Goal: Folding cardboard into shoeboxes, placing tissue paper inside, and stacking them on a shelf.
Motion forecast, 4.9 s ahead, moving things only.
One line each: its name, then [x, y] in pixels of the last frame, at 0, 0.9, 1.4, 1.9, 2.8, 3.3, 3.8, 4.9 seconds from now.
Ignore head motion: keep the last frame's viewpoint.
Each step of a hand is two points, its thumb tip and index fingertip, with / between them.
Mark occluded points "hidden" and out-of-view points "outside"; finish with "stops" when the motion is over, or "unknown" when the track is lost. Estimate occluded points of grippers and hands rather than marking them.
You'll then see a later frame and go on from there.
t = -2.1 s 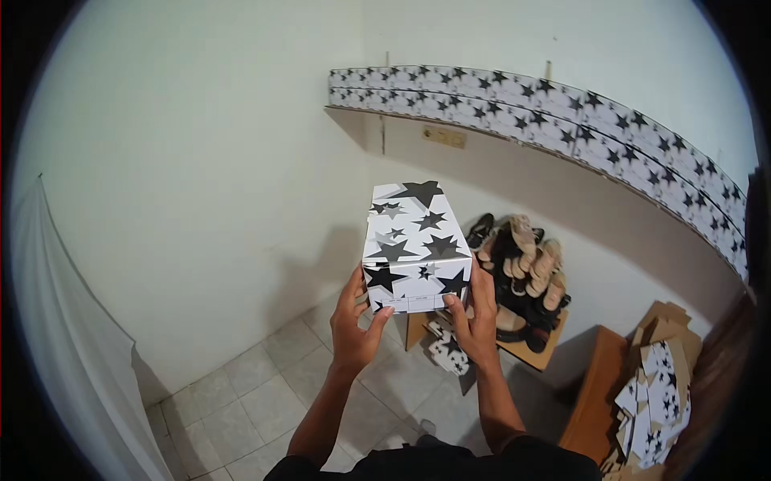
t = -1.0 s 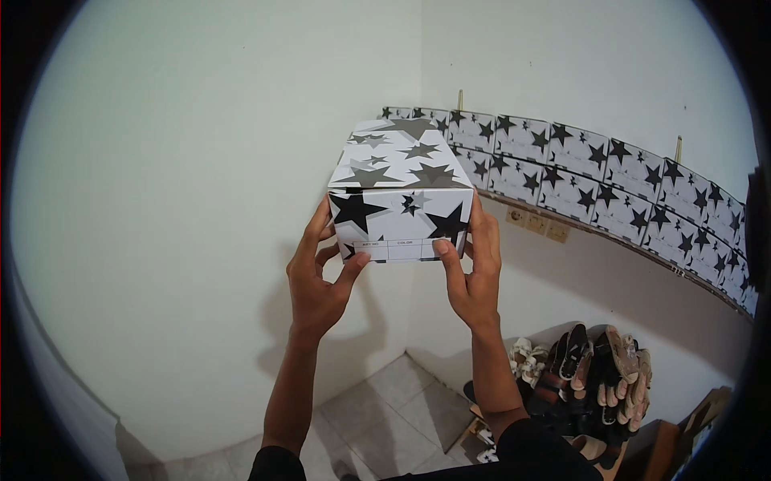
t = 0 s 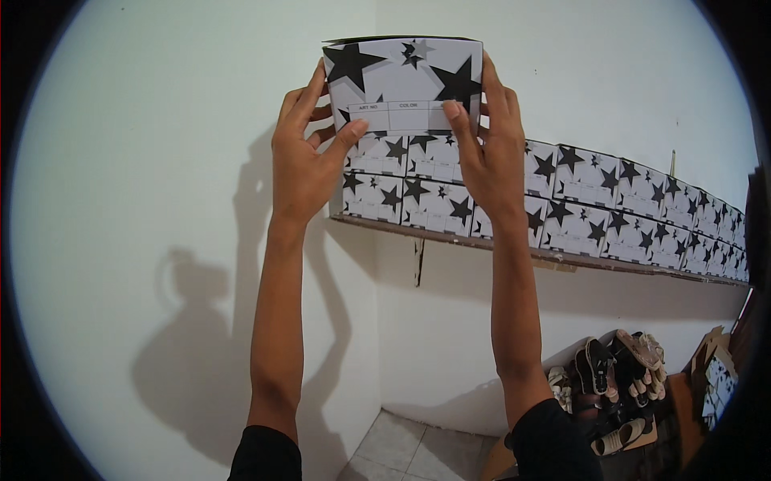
star-patterned shoebox: [404, 87] [370, 124] [372, 129] [369, 128] [433, 130] hidden hidden hidden
left hand: [367, 124]/[329, 65] [333, 153]/[315, 120] [349, 174]/[339, 151] [344, 172]/[333, 149] [461, 359]/[460, 323] [640, 446]/[642, 437] unknown
right hand: [449, 103]/[485, 55] [399, 140]/[434, 102] [387, 177]/[405, 142] [385, 194]/[404, 155] [513, 367]/[554, 328] [654, 470]/[667, 460] unknown

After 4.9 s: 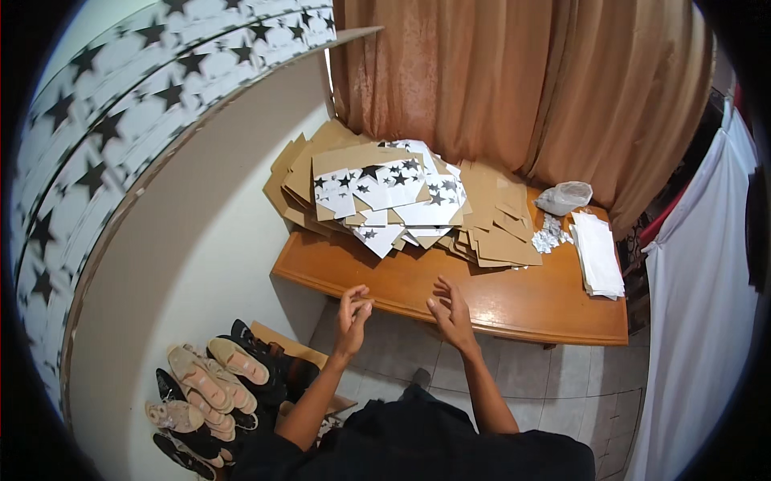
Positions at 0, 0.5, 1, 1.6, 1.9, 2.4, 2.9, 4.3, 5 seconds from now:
star-patterned foldable cardboard shoebox: [367, 180] [367, 180] [365, 180] [367, 174] [380, 157] [371, 135] [443, 160] [563, 268] [562, 272]
left hand: [367, 304]/[363, 288] [383, 186]/[378, 183] [385, 160]/[380, 156] [387, 159]/[381, 141] [380, 134]/[380, 124] [369, 84]/[366, 83] [447, 121]/[446, 125] [581, 221]/[578, 221] [595, 236]/[591, 236]
right hand: [430, 303]/[441, 279] [413, 184]/[420, 177] [410, 164]/[426, 159] [418, 138]/[421, 141] [418, 111]/[421, 113] [374, 135]/[393, 115] [443, 171]/[474, 153] [620, 258]/[615, 263] [619, 246]/[617, 252]

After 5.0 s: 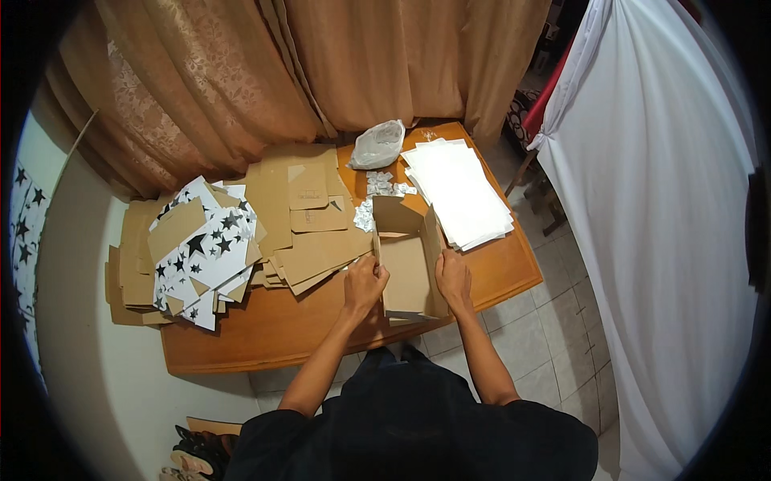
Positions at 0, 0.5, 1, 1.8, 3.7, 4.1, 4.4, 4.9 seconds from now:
left hand: [382, 268]/[375, 269] [416, 274]/[401, 268] [417, 285]/[407, 261] [426, 311]/[410, 273] [418, 292]/[417, 288] [408, 262]/[403, 252] [400, 210]/[410, 194] [399, 236]/[403, 231]
right hand: [442, 254]/[444, 260] [451, 248]/[451, 251] [435, 266]/[438, 245] [420, 277]/[428, 246] [418, 278]/[425, 250] [417, 275]/[424, 246] [417, 275]/[422, 247] [420, 267]/[422, 241]

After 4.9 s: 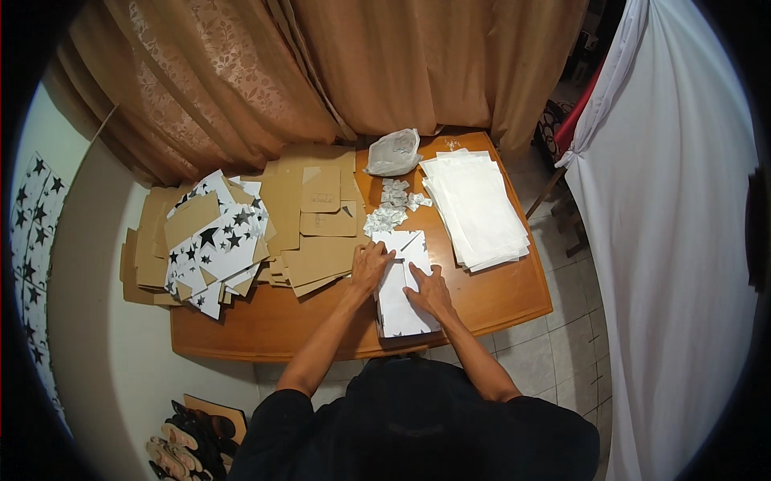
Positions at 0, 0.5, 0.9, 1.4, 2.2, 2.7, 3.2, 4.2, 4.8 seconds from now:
star-patterned foldable cardboard shoebox: [404, 284] [402, 285] [403, 289] [401, 290] [403, 288] [410, 241] [400, 251] [398, 271] [388, 267]
left hand: [389, 259]/[395, 254] [382, 266]/[387, 260] [383, 271]/[388, 264] [383, 272]/[387, 266] [407, 287]/[382, 254] [428, 312]/[394, 263] [423, 334]/[397, 291] [362, 299]/[344, 282] [360, 319]/[340, 303]
right hand: [407, 293]/[413, 266] [406, 293]/[410, 266] [408, 294]/[411, 269] [402, 300]/[406, 272] [415, 284]/[429, 276] [487, 252]/[455, 243] [459, 276]/[443, 263] [442, 282]/[445, 270] [431, 281]/[438, 269]

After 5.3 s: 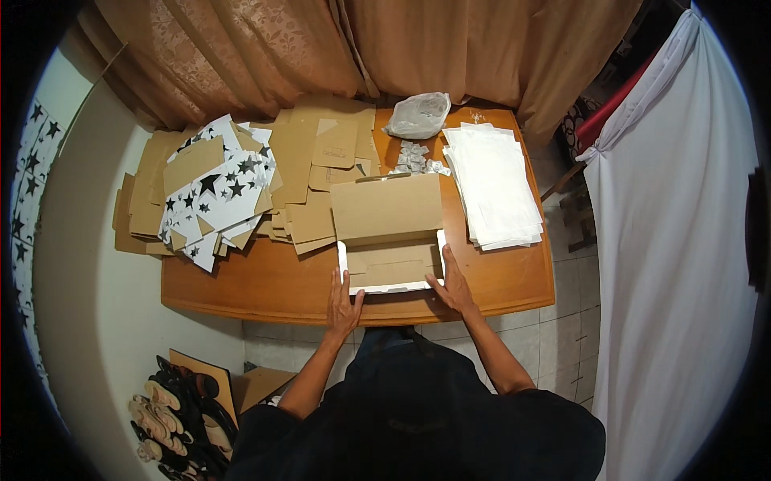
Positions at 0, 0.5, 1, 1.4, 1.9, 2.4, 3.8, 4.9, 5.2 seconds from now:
star-patterned foldable cardboard shoebox: [389, 243] [390, 254] [371, 200] stops
white tissue paper sheet: [494, 186] [494, 186] [494, 186] [494, 186] [494, 186] [501, 182] [467, 196] [395, 252] [389, 253]
left hand: [363, 292]/[346, 271] [363, 299]/[347, 277] [412, 279]/[405, 262] [514, 227]/[503, 217] [532, 186]/[520, 182] [523, 185]/[513, 171] [444, 216]/[416, 211] [329, 280]/[327, 285] [321, 263]/[314, 257]
right hand: [431, 275]/[447, 245] [432, 284]/[452, 255] [493, 285]/[510, 267] [553, 238]/[559, 226] [571, 191]/[573, 183] [562, 183]/[564, 177] [548, 195]/[538, 183] [447, 242]/[455, 233] [438, 239]/[451, 218]

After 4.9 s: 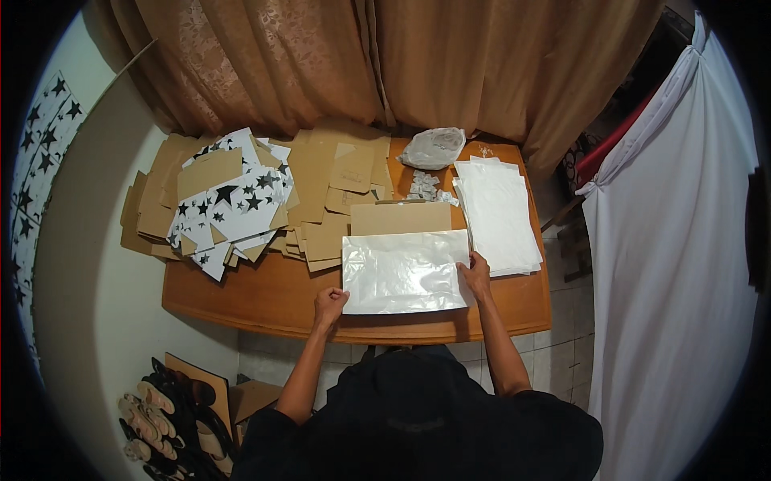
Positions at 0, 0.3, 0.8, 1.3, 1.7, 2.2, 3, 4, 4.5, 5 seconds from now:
star-patterned foldable cardboard shoebox: [401, 221] [401, 221] [401, 221] [401, 221] [401, 221] [401, 221] [406, 249] [345, 264] [335, 263] [335, 263]
white tissue paper sheet: [406, 272] [403, 272] [405, 270] [404, 281] [404, 282] [401, 282] [341, 284] stops
left hand: [348, 293]/[344, 298] [343, 276]/[336, 270] [388, 296]/[386, 265] [386, 294]/[391, 262] [383, 291]/[393, 260] [388, 288]/[386, 266] [360, 261]/[356, 257] [312, 293]/[299, 280] [419, 229]/[414, 221] [417, 189]/[415, 185]
right hand: [457, 263]/[464, 255] [451, 259]/[463, 241] [419, 280]/[419, 259] [422, 275]/[419, 260] [425, 273]/[420, 257] [421, 276]/[422, 262] [459, 256]/[464, 248] [401, 267]/[405, 258] [450, 234]/[453, 227] [435, 190]/[438, 188]

